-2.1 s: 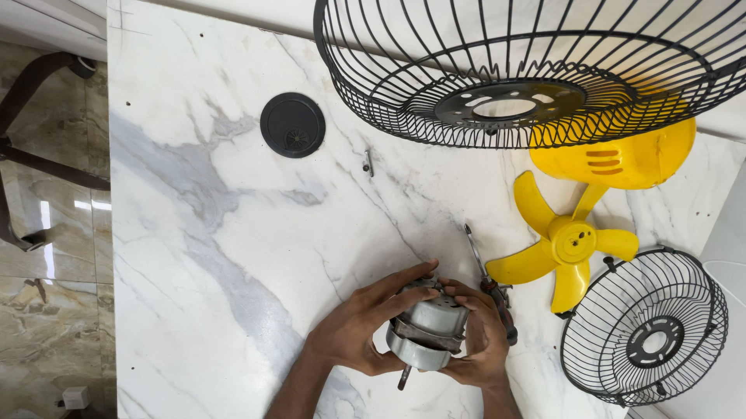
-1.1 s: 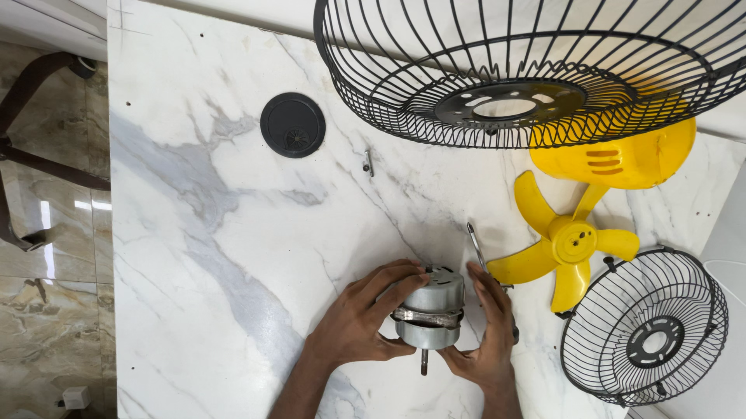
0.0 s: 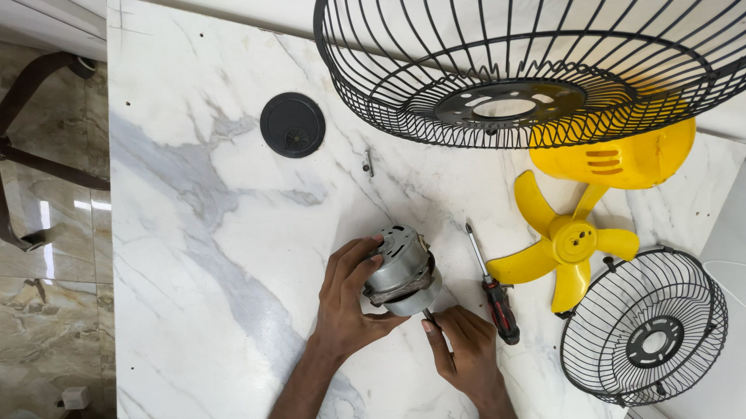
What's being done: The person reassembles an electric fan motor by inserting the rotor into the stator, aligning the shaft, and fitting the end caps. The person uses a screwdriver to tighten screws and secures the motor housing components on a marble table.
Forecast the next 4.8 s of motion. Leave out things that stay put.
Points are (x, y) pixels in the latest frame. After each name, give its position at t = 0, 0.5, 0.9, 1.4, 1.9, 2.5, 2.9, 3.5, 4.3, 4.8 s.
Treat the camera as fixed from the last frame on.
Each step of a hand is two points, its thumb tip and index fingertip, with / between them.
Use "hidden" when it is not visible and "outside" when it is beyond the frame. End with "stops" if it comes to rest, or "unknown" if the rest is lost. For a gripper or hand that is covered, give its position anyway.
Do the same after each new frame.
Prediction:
fan motor with shaft: (406, 284) (405, 281) (402, 281) (414, 293) (410, 289) (419, 295) (420, 298) (440, 329) (451, 338) (465, 343)
grey metal motor end cap: (394, 257) (392, 255) (389, 255) (406, 263) (396, 261) (409, 267) (409, 269) (449, 368) (468, 372) (490, 375)
left hand: (419, 302)/(378, 256) (412, 295)/(377, 250) (406, 297)/(374, 248) (418, 304)/(390, 261) (407, 308)/(379, 257) (424, 310)/(389, 261) (428, 316)/(390, 269) (432, 335)/(442, 387) (430, 342)/(463, 400) (432, 315)/(436, 290)
right hand: (427, 320)/(436, 326) (431, 315)/(439, 308) (430, 316)/(437, 311) (424, 320)/(424, 313) (444, 312)/(446, 305) (436, 319)/(446, 314) (442, 318)/(437, 319) (442, 335)/(433, 329) (481, 347)/(470, 329) (492, 350)/(482, 322)

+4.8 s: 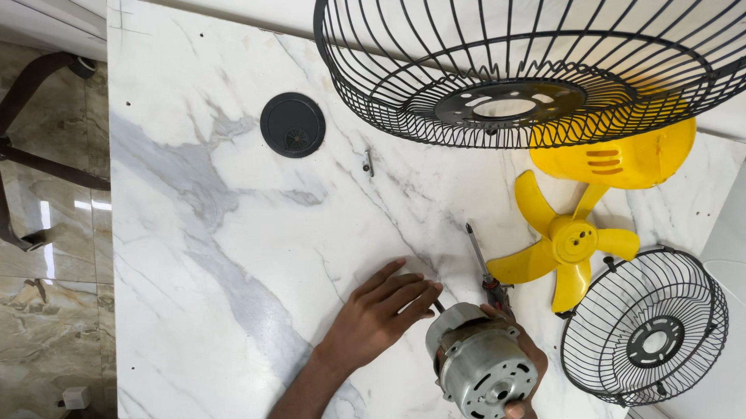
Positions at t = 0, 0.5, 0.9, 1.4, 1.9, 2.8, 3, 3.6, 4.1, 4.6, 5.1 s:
fan motor with shaft: (465, 342) (472, 371) (443, 372) (428, 372) (449, 348) (482, 314) (481, 305) (417, 315) (420, 305) (419, 303) (418, 287)
grey metal motor end cap: (490, 375) (505, 397) (461, 402) (436, 405) (470, 383) (517, 315) (515, 311) (452, 331) (450, 313) (471, 318) (493, 343)
left hand: (431, 314)/(436, 289) (426, 315)/(425, 306) (423, 319)/(426, 307) (424, 316)/(423, 303) (424, 316)/(427, 307) (439, 329)/(433, 300) (447, 341)/(432, 280) (434, 327)/(432, 312) (431, 315)/(435, 287) (423, 315)/(423, 293) (429, 304)/(429, 286)
right hand: (491, 349)/(482, 322) (475, 359)/(470, 323) (459, 381)/(460, 335) (463, 403)/(447, 342) (496, 385)/(469, 316) (551, 335)/(509, 305) (544, 335)/(498, 307) (467, 362)/(442, 313) (419, 346)/(467, 276) (445, 346)/(484, 281) (530, 371)/(479, 300)

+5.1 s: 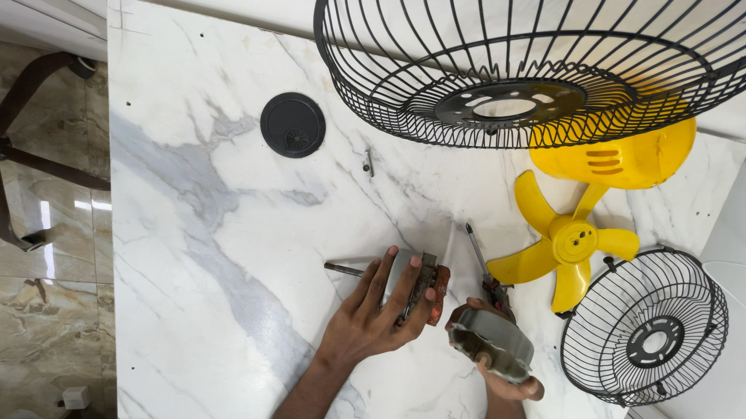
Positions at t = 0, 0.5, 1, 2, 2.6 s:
grey metal motor end cap: (493, 343) (489, 326) (479, 318) (487, 323) (489, 322)
left hand: (429, 305)/(429, 287) (436, 342)/(430, 286) (466, 353)/(475, 333) (480, 339)/(489, 320) (483, 344)/(488, 328)
right hand: (530, 372)/(478, 300) (525, 358)/(486, 302) (518, 340)/(484, 294) (521, 343)/(487, 290) (539, 334)/(498, 300)

